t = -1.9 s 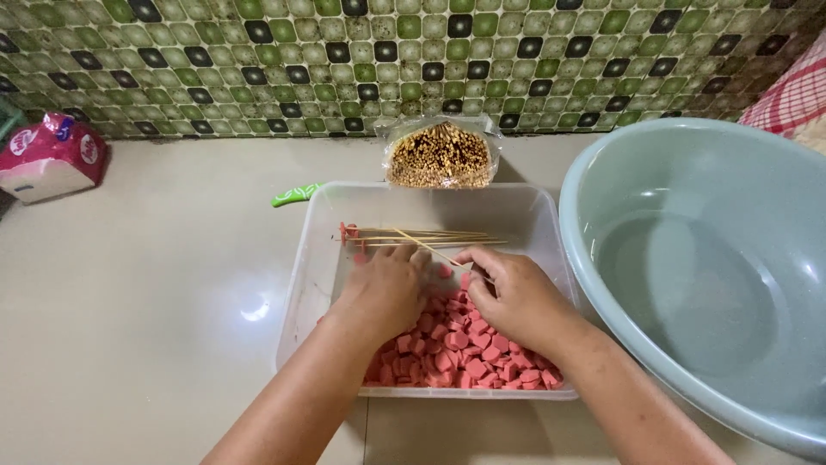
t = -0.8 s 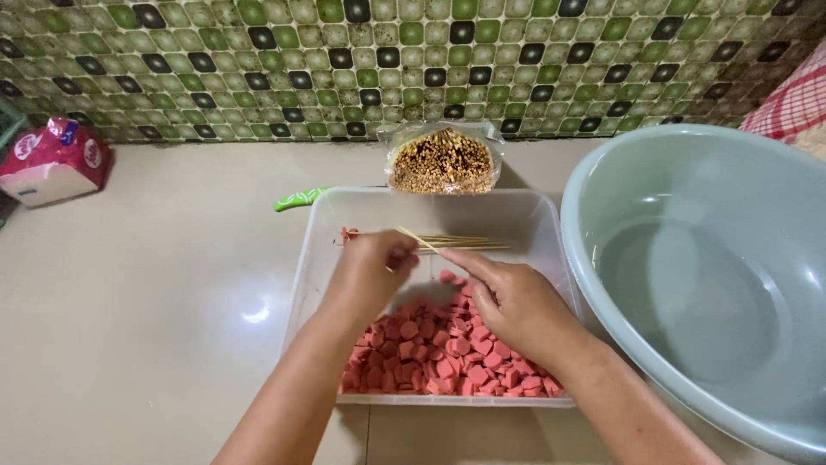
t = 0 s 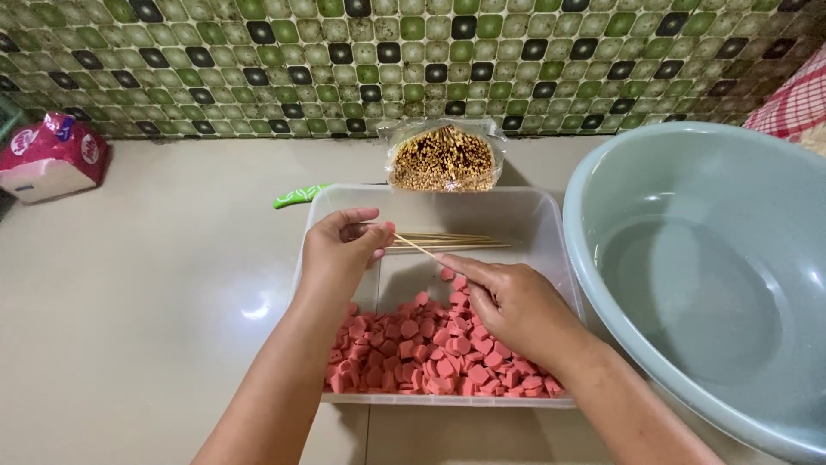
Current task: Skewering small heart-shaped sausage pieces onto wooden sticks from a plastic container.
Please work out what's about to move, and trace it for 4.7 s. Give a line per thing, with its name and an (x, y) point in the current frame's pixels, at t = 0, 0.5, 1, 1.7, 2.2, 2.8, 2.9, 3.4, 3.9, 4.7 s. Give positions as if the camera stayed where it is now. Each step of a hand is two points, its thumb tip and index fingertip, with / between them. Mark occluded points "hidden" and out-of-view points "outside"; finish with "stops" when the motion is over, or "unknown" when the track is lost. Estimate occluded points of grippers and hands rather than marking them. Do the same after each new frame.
left hand: (389, 228)/(377, 217) (394, 238)/(385, 215) (400, 235)/(396, 224) (393, 249)/(403, 223) (411, 266)/(418, 265) (363, 231)/(373, 240) (365, 230)/(375, 237) (439, 182)/(420, 185) (439, 166)/(448, 166) (461, 223)/(470, 224)
right hand: (477, 292)/(434, 258) (481, 296)/(435, 262) (481, 293)/(437, 261) (479, 294)/(436, 263) (478, 293)/(440, 273) (476, 280)/(454, 262) (476, 281)/(453, 263) (475, 284)/(471, 284) (475, 286)/(471, 285) (497, 255)/(476, 226)

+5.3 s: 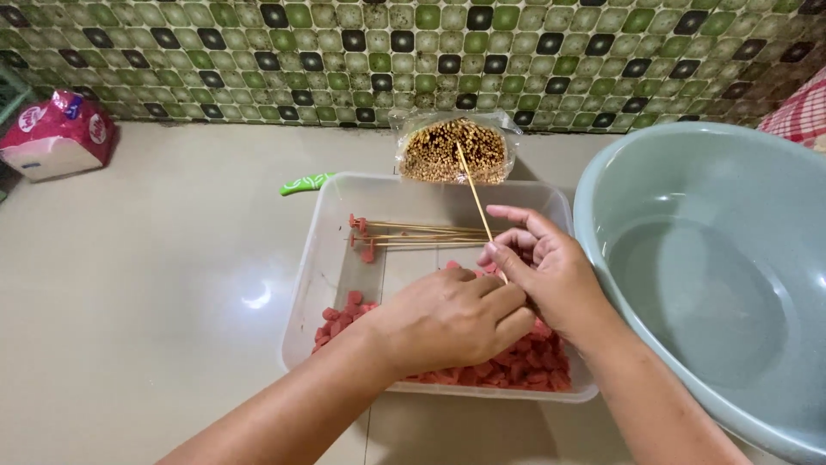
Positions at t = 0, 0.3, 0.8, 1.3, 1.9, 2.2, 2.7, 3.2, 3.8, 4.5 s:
wooden skewer: (481, 213) (490, 209) (459, 212) (453, 217) (441, 224) (435, 231) (437, 232) (440, 233) (443, 233) (440, 244)
left hand: (504, 308)/(507, 306) (491, 318)/(481, 306) (472, 324)/(498, 307) (468, 329)/(474, 319) (413, 224)/(410, 213) (381, 206)/(383, 197) (379, 202)/(375, 192) (386, 207)/(387, 193) (394, 206)/(396, 195) (399, 243)/(404, 250)
right hand: (490, 247)/(487, 205) (513, 253)/(492, 217) (499, 255)/(475, 221) (497, 252)/(469, 224) (487, 264)/(459, 240) (488, 266)/(454, 247) (485, 264)/(454, 244) (490, 264)/(457, 243) (489, 262)/(457, 240) (484, 269)/(465, 253)

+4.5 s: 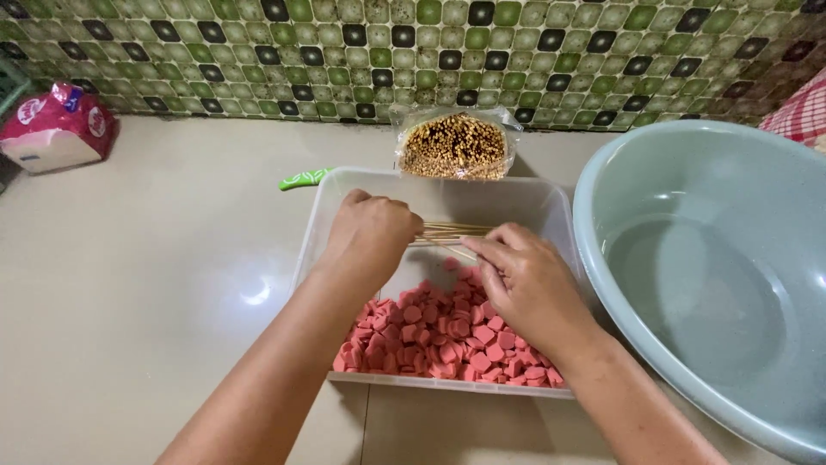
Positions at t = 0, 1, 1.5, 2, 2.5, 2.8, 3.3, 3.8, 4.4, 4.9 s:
wooden skewer: hidden hidden hidden hidden (477, 184) (492, 218) (492, 220) (507, 247) (493, 231) (473, 236)
left hand: (398, 239)/(403, 246) (472, 178)/(464, 181) (447, 157)/(462, 158) (463, 180)/(477, 182) (519, 236)/(517, 238) (529, 266)/(523, 275) (541, 311)/(525, 316) (465, 301)/(458, 290) (468, 324)/(468, 310) (462, 310)/(471, 298)
right hand: (483, 265)/(464, 249) (479, 269)/(470, 260) (483, 272)/(481, 273) (471, 264)/(483, 269) (537, 211)/(513, 193) (515, 209)/(494, 202) (494, 233)/(480, 220) (502, 251)/(482, 240) (503, 253)/(482, 238) (495, 263)/(474, 247)

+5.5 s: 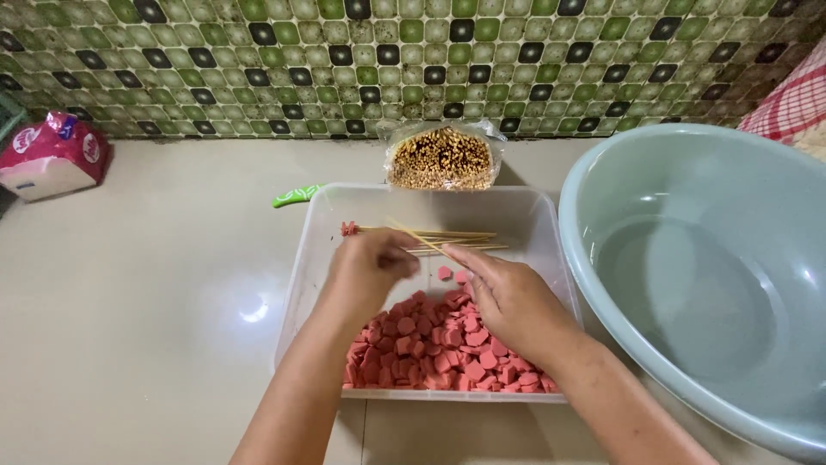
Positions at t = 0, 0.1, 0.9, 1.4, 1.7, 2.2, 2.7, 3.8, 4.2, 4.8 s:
bunch of skewers with sausage pieces: (432, 239) (432, 239) (432, 239) (432, 239) (432, 239) (432, 239) (432, 239) (413, 245) stops
left hand: (412, 274)/(419, 248) (401, 251)/(395, 231) (378, 235)/(372, 217) (397, 235)/(384, 225) (398, 242)/(388, 222) (412, 261)/(417, 243) (353, 226)/(362, 234) (485, 284)/(482, 277) (525, 299)/(516, 278) (530, 305)/(524, 292)
right hand: (477, 278)/(442, 254) (471, 283)/(436, 259) (477, 282)/(439, 259) (478, 284)/(438, 258) (481, 284)/(442, 258) (476, 281)/(439, 261) (466, 284)/(446, 267) (494, 258)/(478, 237) (500, 233)/(489, 214) (497, 244)/(477, 239)

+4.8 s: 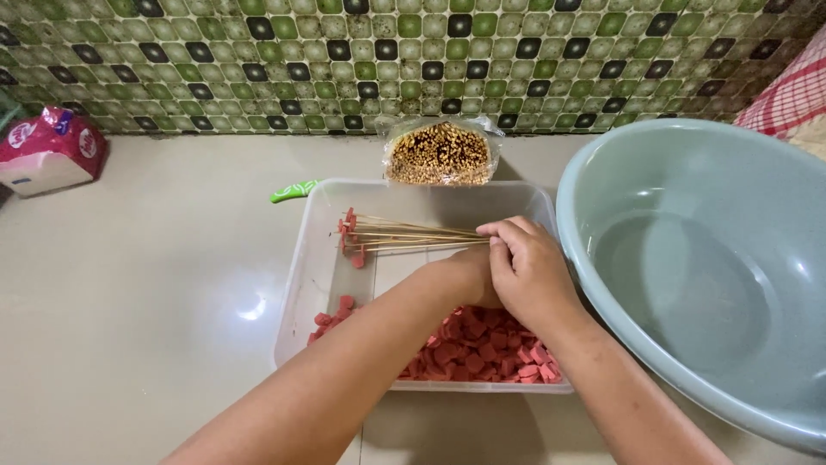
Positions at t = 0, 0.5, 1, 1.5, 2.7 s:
left hand: (529, 300)/(522, 287) (530, 315)/(526, 308) (500, 363)/(481, 358) (438, 262)/(439, 260) (451, 305)/(444, 300)
right hand: (496, 239)/(476, 234) (496, 230)/(478, 226) (477, 266)/(473, 253) (455, 300)/(454, 298) (451, 282)/(465, 301)

